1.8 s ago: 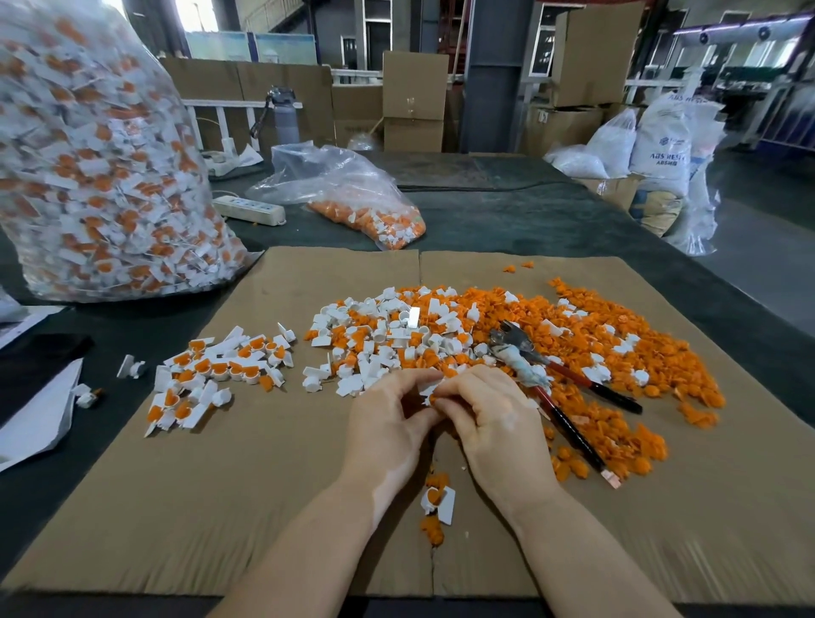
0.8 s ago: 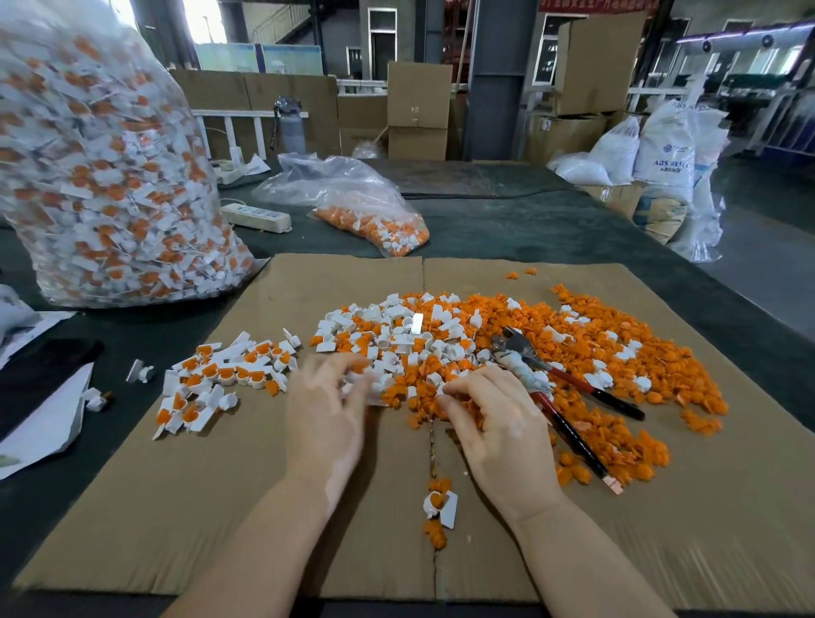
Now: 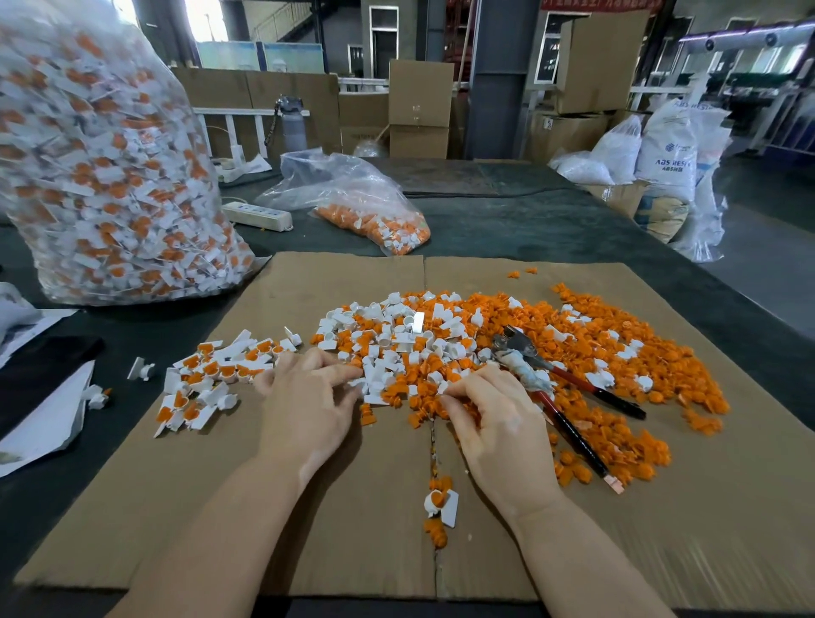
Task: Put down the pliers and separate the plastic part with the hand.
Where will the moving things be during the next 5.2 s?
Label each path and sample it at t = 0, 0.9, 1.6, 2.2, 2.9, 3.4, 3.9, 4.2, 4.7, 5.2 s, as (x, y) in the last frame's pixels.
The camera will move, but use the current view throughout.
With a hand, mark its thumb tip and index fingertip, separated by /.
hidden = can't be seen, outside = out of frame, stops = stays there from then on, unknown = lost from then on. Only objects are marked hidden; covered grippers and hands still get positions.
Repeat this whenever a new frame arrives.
small white and orange plastic part: hidden hidden (387, 375) (443, 383) (438, 383) stops
left hand: (359, 374)/(363, 361) (385, 381)/(376, 371) (389, 375)/(392, 354) (440, 380)/(438, 375) (434, 386)/(435, 383) (439, 390)/(445, 386) (428, 386)/(430, 380) (429, 388)/(433, 374) (439, 387)/(433, 378) (440, 384)/(435, 379)
right hand: (446, 396)/(451, 399) (447, 405)/(442, 400) (442, 409)/(432, 389) (462, 384)/(456, 378) (448, 390)/(457, 403) (449, 395)/(459, 414) (435, 396)/(444, 395) (440, 395)/(435, 365) (447, 389)/(452, 361) (532, 385)/(572, 375)

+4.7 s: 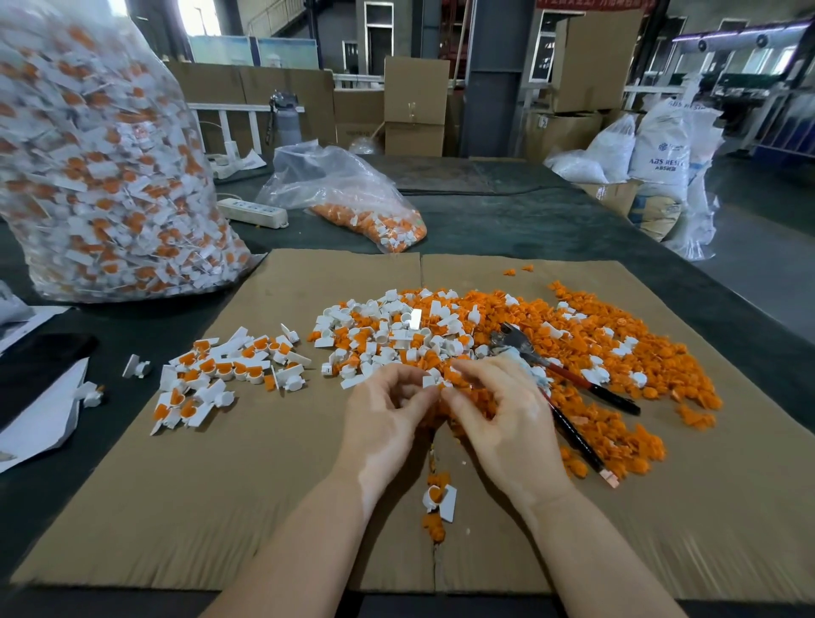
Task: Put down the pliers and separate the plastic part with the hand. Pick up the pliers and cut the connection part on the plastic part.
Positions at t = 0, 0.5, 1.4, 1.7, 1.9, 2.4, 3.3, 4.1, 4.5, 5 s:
red and black handled pliers: (545, 380) (541, 376) (480, 379) (477, 382) (479, 381) (481, 386) (539, 376) stops
small white and orange plastic part: (433, 380) (432, 378) (418, 339) (420, 340) (423, 341) (423, 340) (422, 368) (438, 383) (441, 389) (443, 397)
left hand: (436, 384)/(431, 374) (438, 381)/(433, 376) (416, 343)/(414, 341) (417, 346)/(418, 347) (418, 349)/(423, 349) (419, 352)/(423, 349) (416, 366)/(423, 356) (444, 395)/(444, 363) (446, 399)/(448, 367) (450, 399)/(451, 366)
right hand: (445, 385)/(450, 358) (529, 382)/(568, 371) (466, 383)/(496, 416) (460, 379)/(486, 418) (456, 377)/(490, 412) (455, 376)/(480, 405) (509, 373)/(557, 363) (459, 392)/(454, 379) (449, 401)/(447, 391) (452, 401)/(457, 405)

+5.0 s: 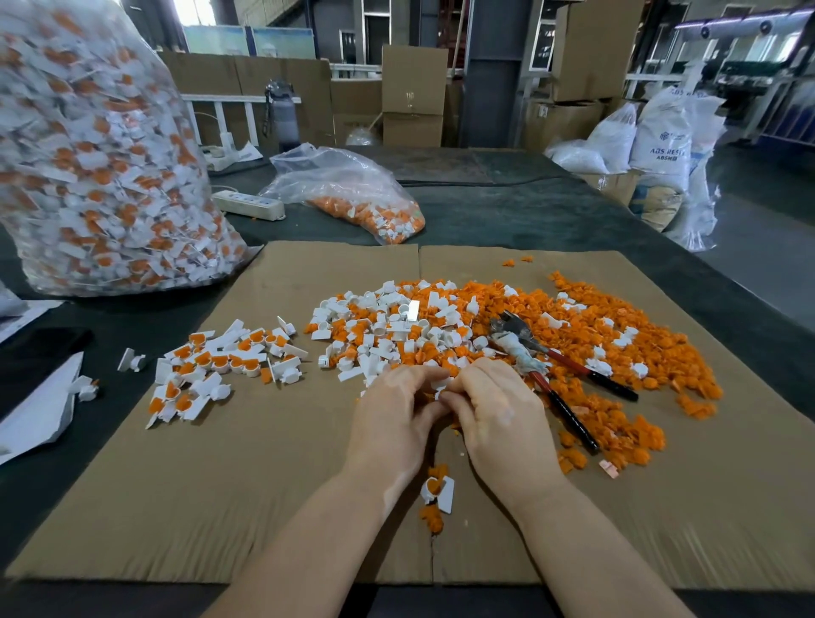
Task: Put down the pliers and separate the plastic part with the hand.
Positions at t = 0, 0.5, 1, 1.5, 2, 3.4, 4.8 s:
small white and orange plastic part: (439, 387) (442, 377) (290, 348) (281, 387) stops
small white and orange plastic part: hidden hidden hidden hidden (377, 376) (438, 372) (448, 385)
left hand: (448, 391)/(449, 358) (440, 377)/(447, 349) (294, 350)/(295, 339) (370, 374)/(366, 366) (376, 369)/(382, 364) (439, 369)/(438, 359) (448, 384)/(455, 384)
right hand: (450, 393)/(456, 397) (454, 382)/(450, 375) (460, 380)/(458, 379) (420, 418)/(421, 403) (436, 398)/(440, 388) (454, 382)/(456, 380) (452, 390)/(461, 404)

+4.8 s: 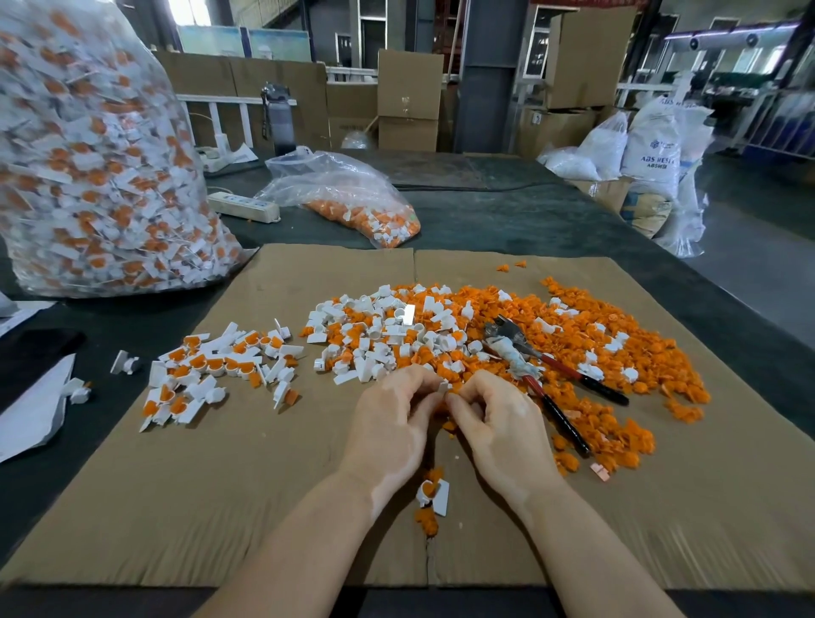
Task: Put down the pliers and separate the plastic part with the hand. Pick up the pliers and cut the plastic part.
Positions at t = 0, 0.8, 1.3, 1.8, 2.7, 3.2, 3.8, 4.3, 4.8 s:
red and black handled pliers: (531, 370) (531, 370) (531, 370) (531, 370) (534, 369) (490, 375) (466, 376) (470, 376) (527, 372)
small white and orange plastic part: (443, 389) (433, 384) (432, 380) (431, 381) (427, 380) (411, 355) (407, 337) (408, 336) (423, 366)
left hand: (443, 388)/(450, 387) (426, 381)/(435, 371) (433, 380)/(434, 370) (435, 379)/(435, 369) (428, 380)/(432, 371) (418, 354)/(414, 347) (405, 342)/(409, 338) (406, 339)/(408, 335) (414, 364)/(420, 352)
right hand: (447, 393)/(456, 408) (443, 396)/(440, 373) (440, 394)/(435, 369) (437, 397)/(435, 371) (520, 383)/(552, 373) (479, 389)/(494, 415) (456, 390)/(472, 408) (448, 383)/(472, 389) (501, 373)/(539, 342)

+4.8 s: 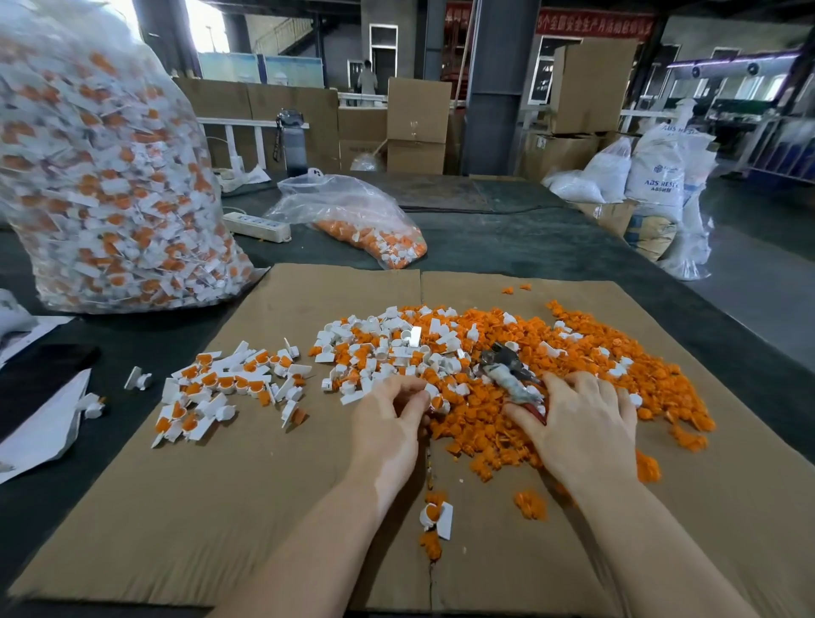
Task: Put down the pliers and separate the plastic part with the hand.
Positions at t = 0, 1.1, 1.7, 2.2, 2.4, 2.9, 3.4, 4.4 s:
red and black handled pliers: (531, 396) (547, 399) stops
small white and orange plastic part: (428, 389) (436, 406) (362, 404) (305, 402) stops
left hand: (420, 386)/(426, 374) (449, 409)/(457, 382) (350, 380)/(344, 360) (502, 456)/(488, 432) (478, 420)/(475, 409) (371, 374)/(377, 377) (402, 398)/(399, 397) (382, 367)/(387, 369)
right hand: (505, 396)/(542, 366) (448, 402)/(446, 400) (489, 357)/(468, 376) (500, 342)/(474, 359) (486, 342)/(465, 357) (453, 393)/(449, 388) (414, 418)/(418, 399) (458, 391)/(450, 376)

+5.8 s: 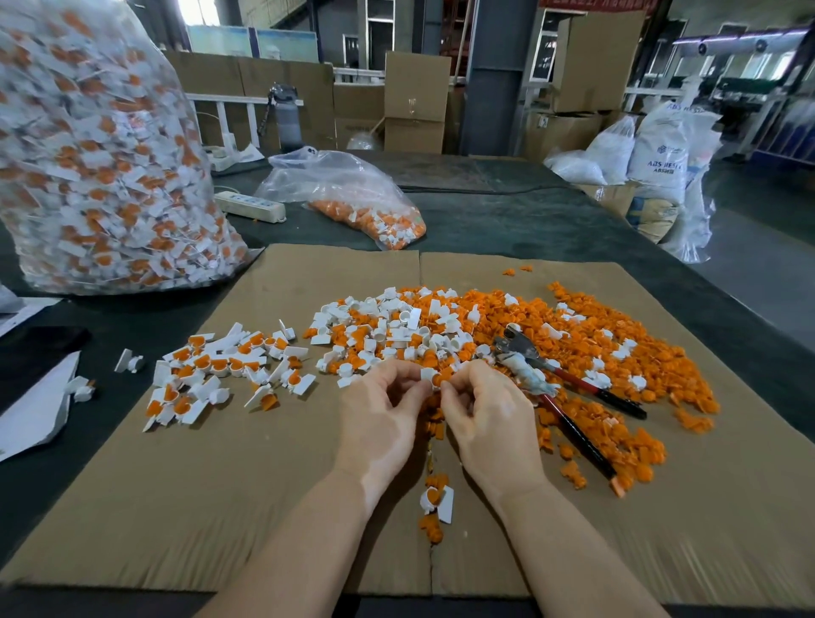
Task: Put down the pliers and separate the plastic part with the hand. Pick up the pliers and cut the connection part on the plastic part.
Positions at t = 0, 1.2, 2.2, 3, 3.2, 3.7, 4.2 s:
red and black handled pliers: (549, 381) (549, 381) (536, 365) (472, 373) (473, 379) (520, 373) (550, 376)
small white and orange plastic part: (430, 377) (426, 378) (418, 350) (411, 336) (412, 345) (405, 358) (428, 372)
left hand: (432, 377)/(436, 372) (423, 376)/(434, 361) (423, 347)/(422, 341) (410, 336)/(411, 331) (412, 343)/(416, 339) (396, 355)/(410, 340) (416, 362)/(426, 351)
right hand: (443, 384)/(453, 398) (434, 385)/(424, 360) (514, 359)/(547, 362) (447, 363)/(466, 408) (445, 369)/(472, 407) (493, 364)/(521, 362) (453, 380)/(447, 352)

